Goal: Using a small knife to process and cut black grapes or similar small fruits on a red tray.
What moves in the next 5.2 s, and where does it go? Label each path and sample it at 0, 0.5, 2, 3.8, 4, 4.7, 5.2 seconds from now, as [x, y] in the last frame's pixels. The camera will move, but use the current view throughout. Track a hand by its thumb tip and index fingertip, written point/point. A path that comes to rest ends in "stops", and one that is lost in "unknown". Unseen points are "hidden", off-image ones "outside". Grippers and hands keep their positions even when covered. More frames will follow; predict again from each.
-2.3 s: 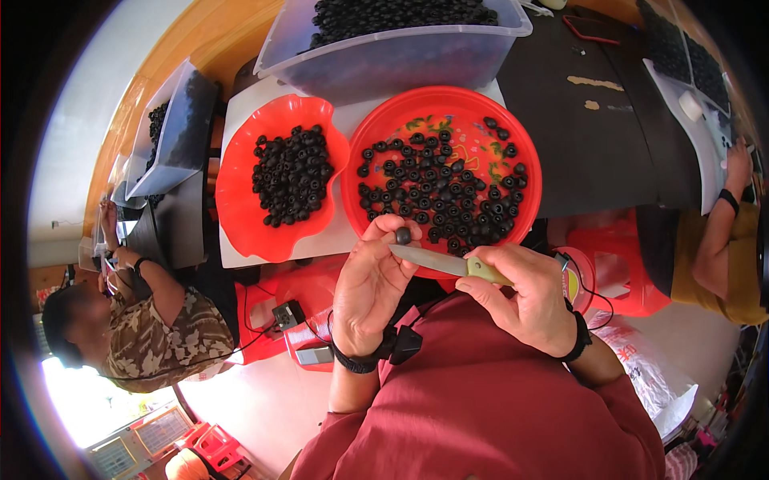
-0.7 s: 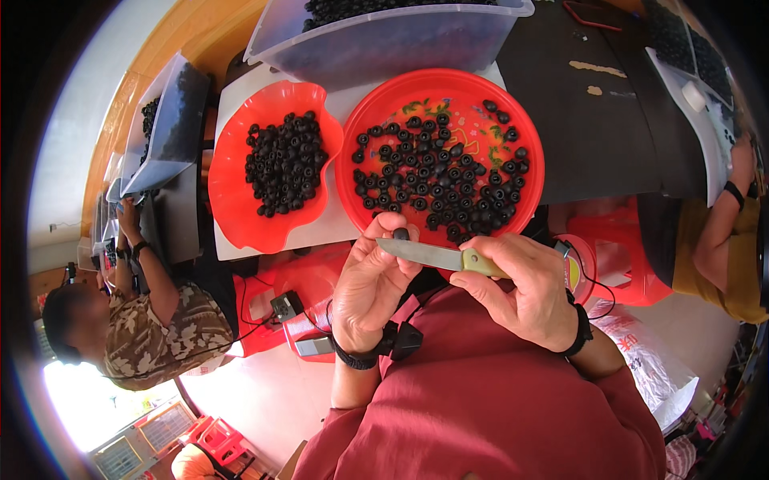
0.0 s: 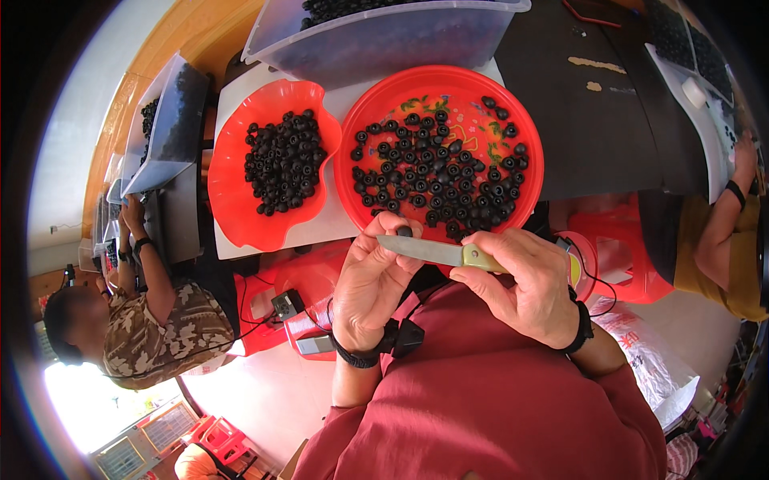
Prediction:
small knife with pale green handle: [448, 253] [447, 252] [454, 261] [448, 263] [447, 264] [491, 217] [465, 257]
small black olive-shaped piece: [404, 232] [407, 231] [414, 239] [411, 245] [409, 246] [411, 278] [413, 253]
left hand: [388, 243]/[396, 223] [394, 244]/[394, 225] [400, 251]/[401, 226] [395, 260]/[395, 243] [397, 260]/[395, 241] [398, 279]/[398, 263] [401, 257]/[400, 241]
right hand: [454, 276]/[476, 248] [453, 274]/[475, 248] [461, 283]/[483, 254] [457, 288]/[474, 256] [456, 286]/[474, 255] [496, 236]/[506, 223] [479, 274]/[479, 266]

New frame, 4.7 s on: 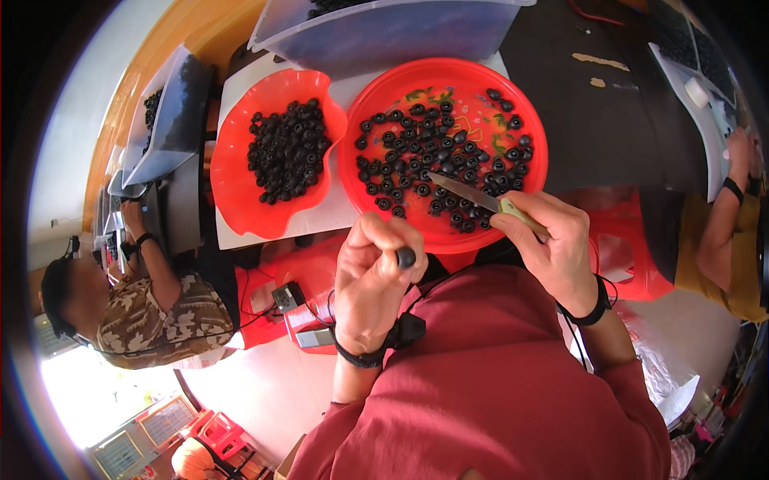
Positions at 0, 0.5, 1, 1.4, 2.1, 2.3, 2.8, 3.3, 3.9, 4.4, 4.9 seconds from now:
small knife with pale green handle: [488, 202] [460, 240] [444, 241] [443, 242] [458, 214] [452, 222] [432, 257] [449, 193] [465, 178] [507, 183] [498, 183]
small black olive-shaped piece: [405, 257] [409, 235] [408, 240] [410, 241] [424, 234] [426, 233] [430, 233] [421, 236] [427, 246] hidden hidden
left hand: [392, 258]/[392, 243] [396, 238]/[396, 223] [386, 236]/[390, 229] [391, 235]/[391, 227] [406, 231]/[414, 225] [412, 237]/[413, 221] [413, 231]/[413, 221] [406, 235]/[413, 226] [404, 242]/[399, 237] [410, 195]/[414, 181] [414, 199]/[414, 186]
right hand: [493, 220]/[503, 208] [474, 256]/[475, 250] [471, 246]/[472, 282] [468, 242]/[468, 290] [487, 218]/[481, 271] [483, 221]/[475, 272] [458, 252]/[464, 293] [445, 236]/[452, 236] [461, 221]/[462, 229] [500, 217]/[497, 232] [491, 221]/[492, 233]

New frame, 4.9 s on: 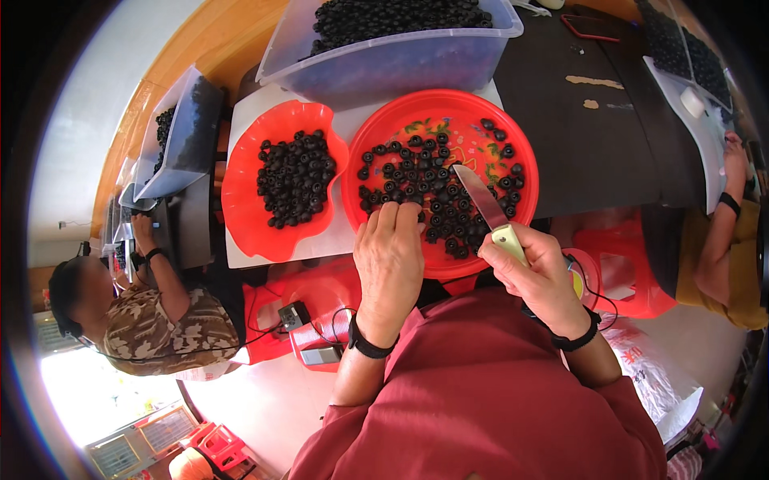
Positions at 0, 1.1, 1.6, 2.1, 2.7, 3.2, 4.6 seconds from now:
small knife with pale green handle: [493, 212] [420, 241] [435, 266] [436, 260] [430, 258] [448, 226] [441, 274]
small black olive-shaped piece: [421, 217] [423, 258] [412, 247] [410, 243] [410, 242] [412, 263] [405, 255]
left hand: [416, 227]/[415, 214] [407, 258]/[423, 243] [391, 252]/[407, 233] [391, 253]/[400, 236] [396, 249]/[399, 234] [399, 259]/[402, 251] [392, 266]/[390, 251]
right hand: [486, 248]/[487, 259] [428, 270]/[421, 241] [443, 289]/[455, 249] [444, 284]/[457, 248] [440, 281]/[450, 245] [458, 249]/[468, 227] [451, 294]/[464, 258]

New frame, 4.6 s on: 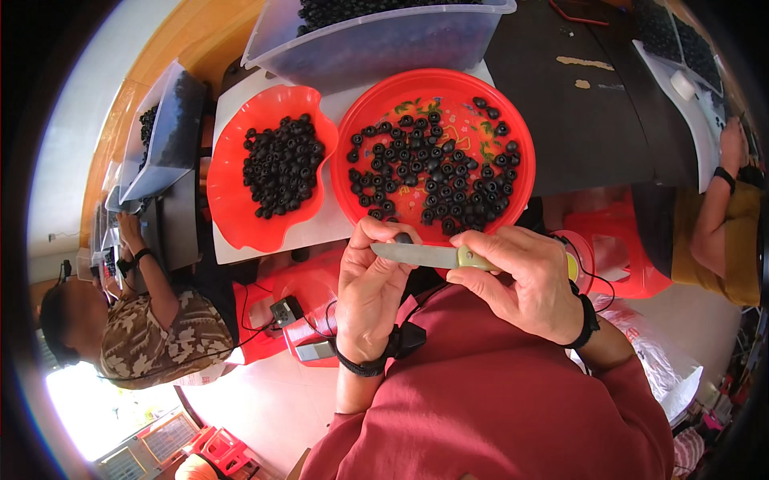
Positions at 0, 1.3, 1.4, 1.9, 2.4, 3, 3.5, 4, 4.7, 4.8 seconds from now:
small knife with pale green handle: [442, 257] [509, 260] [510, 265] [517, 268] [447, 244] [418, 235] [414, 227] [442, 211] [425, 224] [430, 223]
small black olive-shaped piece: hidden hidden hidden [395, 227] [391, 223] [386, 218] [383, 211] [379, 213] [380, 230] [379, 227]
left hand: [390, 252]/[387, 236] [400, 216]/[381, 205] [401, 217]/[383, 203] [380, 232]/[386, 212] [374, 236]/[384, 211] [367, 221]/[379, 201] [366, 221]/[373, 204] [367, 215]/[367, 201] [370, 233]/[365, 216] [368, 231]/[362, 212]
right hand: [454, 278]/[465, 240] [515, 280]/[521, 258] [517, 284]/[522, 261] [522, 284]/[527, 264] [458, 268]/[466, 231] [431, 258]/[440, 213] [428, 250]/[436, 206] [456, 233]/[463, 193] [435, 252]/[448, 211] [437, 252]/[449, 213]

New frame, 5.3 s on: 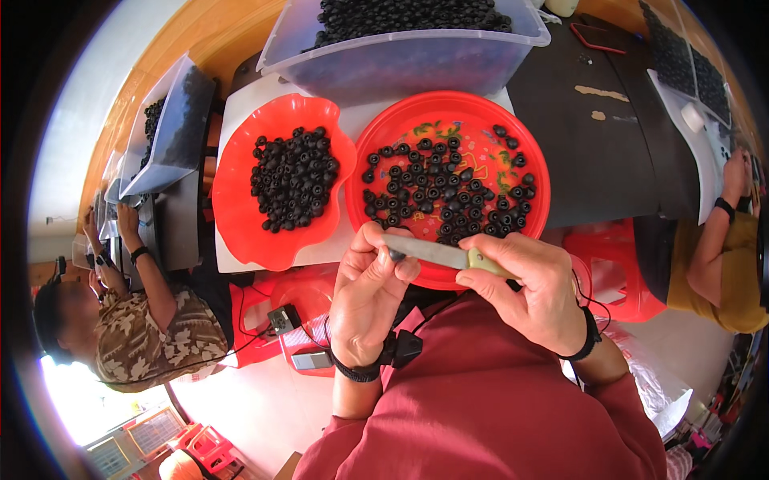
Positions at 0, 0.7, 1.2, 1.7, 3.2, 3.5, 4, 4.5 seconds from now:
small knife with pale green handle: [453, 257] [473, 239] [473, 242] [490, 240] [454, 271] [451, 268] [454, 267] [493, 233]
small black olive-shaped piece: hidden hidden hidden hidden [417, 248] [419, 248] [415, 249] [413, 263]
left hand: [386, 255]/[381, 235] [391, 257]/[385, 242] [386, 257]/[381, 245] [379, 231]/[377, 218] [399, 262]/[407, 233] [403, 263]/[406, 242] [401, 265]/[402, 241] [403, 268]/[402, 248]
right hand: [462, 279]/[474, 246] [476, 260]/[490, 233] [476, 264]/[489, 240] [495, 260]/[505, 236] [462, 295]/[477, 257] [460, 292]/[475, 257] [462, 290]/[476, 255] [498, 252]/[508, 231]

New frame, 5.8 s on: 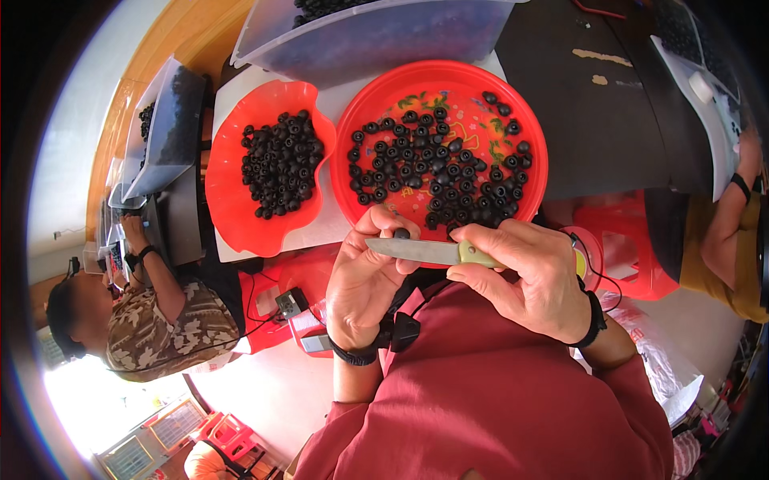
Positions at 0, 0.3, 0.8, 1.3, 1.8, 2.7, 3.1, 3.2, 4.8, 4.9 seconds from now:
small knife with pale green handle: [443, 252] [442, 252] [431, 251] [427, 253] [428, 253] [467, 230] [448, 252] [448, 252] [575, 126] [588, 123]
left hand: [384, 246]/[387, 226] [384, 246]/[390, 226] [389, 248]/[393, 227] [394, 250]/[396, 224] [395, 251]/[396, 223] [385, 245]/[385, 233] [388, 247]/[387, 231] [387, 247]/[386, 229] [269, 203]/[260, 181] [269, 213]/[261, 192]
right hand: [453, 277]/[466, 238] [454, 278]/[464, 238] [451, 273]/[456, 231] [441, 275]/[450, 238] [442, 273]/[450, 237] [476, 251]/[487, 222] [457, 279]/[469, 240] [457, 278]/[469, 240] [584, 142]/[585, 132] [594, 135]/[596, 127]

